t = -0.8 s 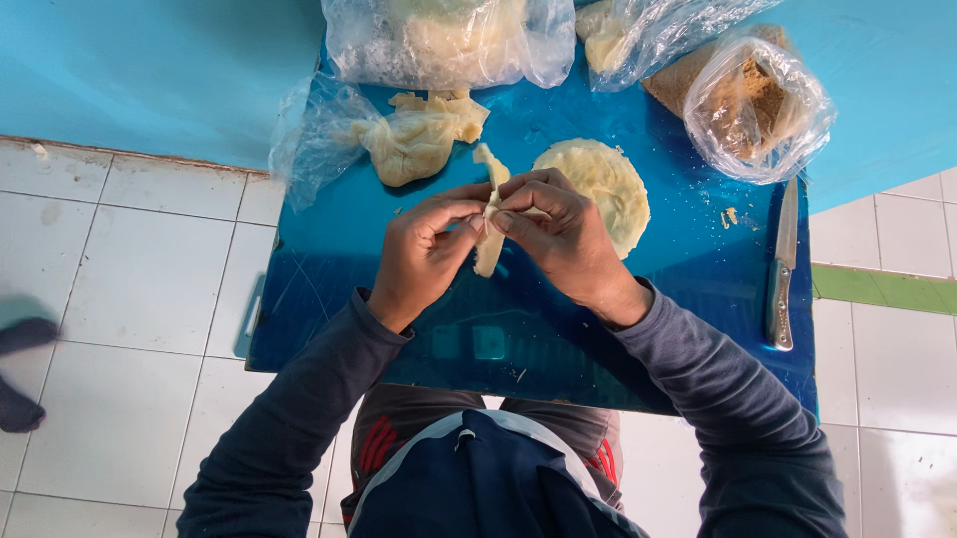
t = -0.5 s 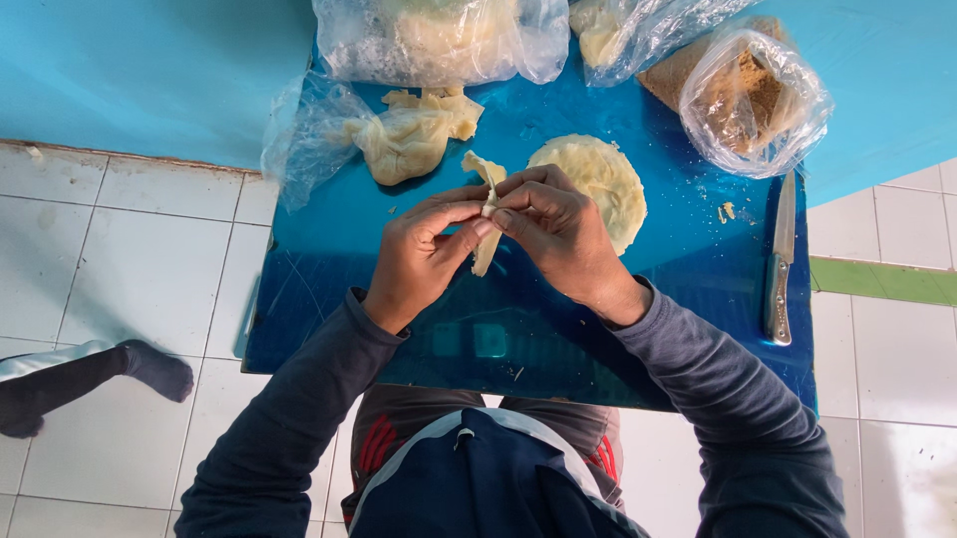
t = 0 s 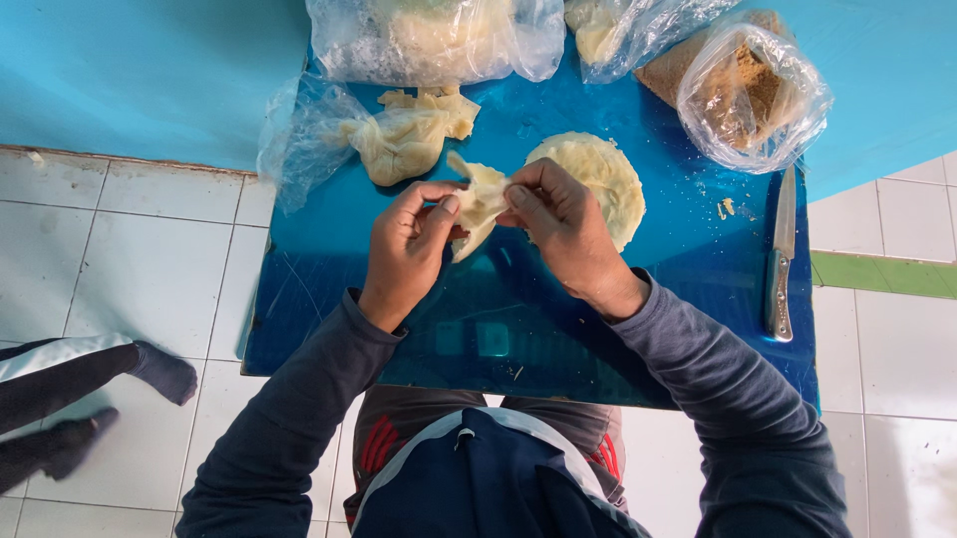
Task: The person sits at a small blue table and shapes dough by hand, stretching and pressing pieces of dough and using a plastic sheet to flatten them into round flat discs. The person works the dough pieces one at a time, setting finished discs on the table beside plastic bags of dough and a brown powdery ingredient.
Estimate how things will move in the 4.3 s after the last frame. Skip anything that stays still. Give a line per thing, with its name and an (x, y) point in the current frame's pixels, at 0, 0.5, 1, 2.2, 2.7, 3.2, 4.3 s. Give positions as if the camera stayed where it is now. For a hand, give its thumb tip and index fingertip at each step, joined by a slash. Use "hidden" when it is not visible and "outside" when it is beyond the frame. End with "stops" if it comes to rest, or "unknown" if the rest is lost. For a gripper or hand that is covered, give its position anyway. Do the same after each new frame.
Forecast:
thin pale dough sheet: (478, 203) (487, 204) (495, 212) (482, 242) (416, 178) (390, 171) (440, 197)
thin pale dough sheet: hidden hidden hidden hidden (517, 170) (700, 89) (573, 190)
left hand: (457, 205)/(466, 196) (488, 237)/(484, 218) (471, 222)/(465, 212) (474, 223)/(471, 209) (371, 164)/(372, 153) (345, 149)/(353, 145) (404, 178)/(415, 157)
right hand: (513, 193)/(505, 192) (481, 240)/(506, 216) (512, 199)/(528, 185) (484, 228)/(485, 196) (562, 148)/(558, 143) (716, 80)/(705, 84) (549, 250)/(558, 212)

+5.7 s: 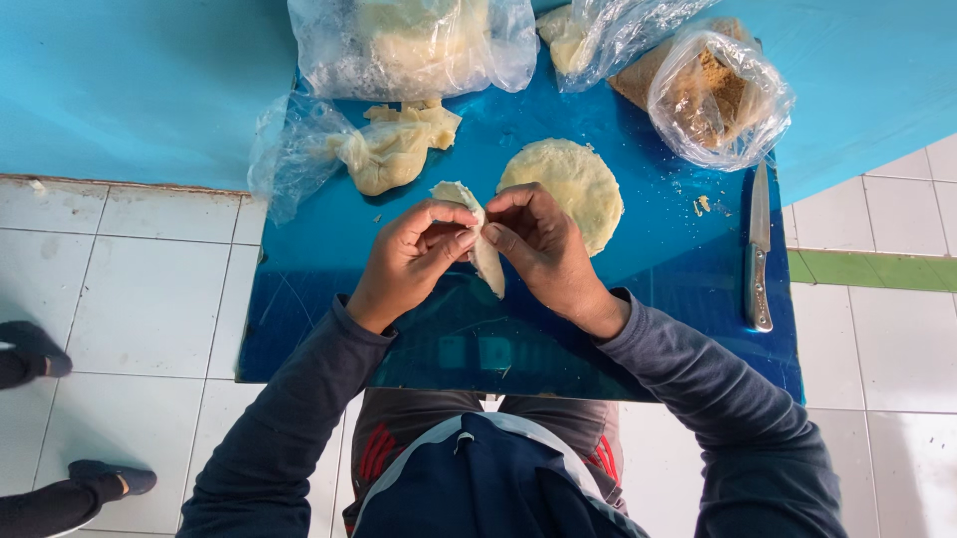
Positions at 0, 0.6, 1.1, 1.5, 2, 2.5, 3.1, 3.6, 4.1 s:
thin pale dough sheet: (478, 239) (482, 242) (493, 258) (483, 246) (483, 248) (482, 241) (485, 251) (476, 248) (476, 231)
left hand: (464, 237)/(472, 220) (463, 231)/(469, 212) (487, 261)/(464, 214) (476, 243)/(464, 233) (484, 255)/(473, 244) (471, 242)/(470, 239) (475, 246)/(460, 232) (480, 249)/(469, 230) (466, 230)/(454, 216)
right hand: (491, 233)/(493, 212) (487, 245)/(489, 227) (493, 239)/(485, 228) (507, 242)/(494, 236) (496, 243)/(488, 246) (500, 237)/(496, 238) (492, 240)/(499, 231) (497, 247)/(493, 227) (512, 227)/(493, 214)

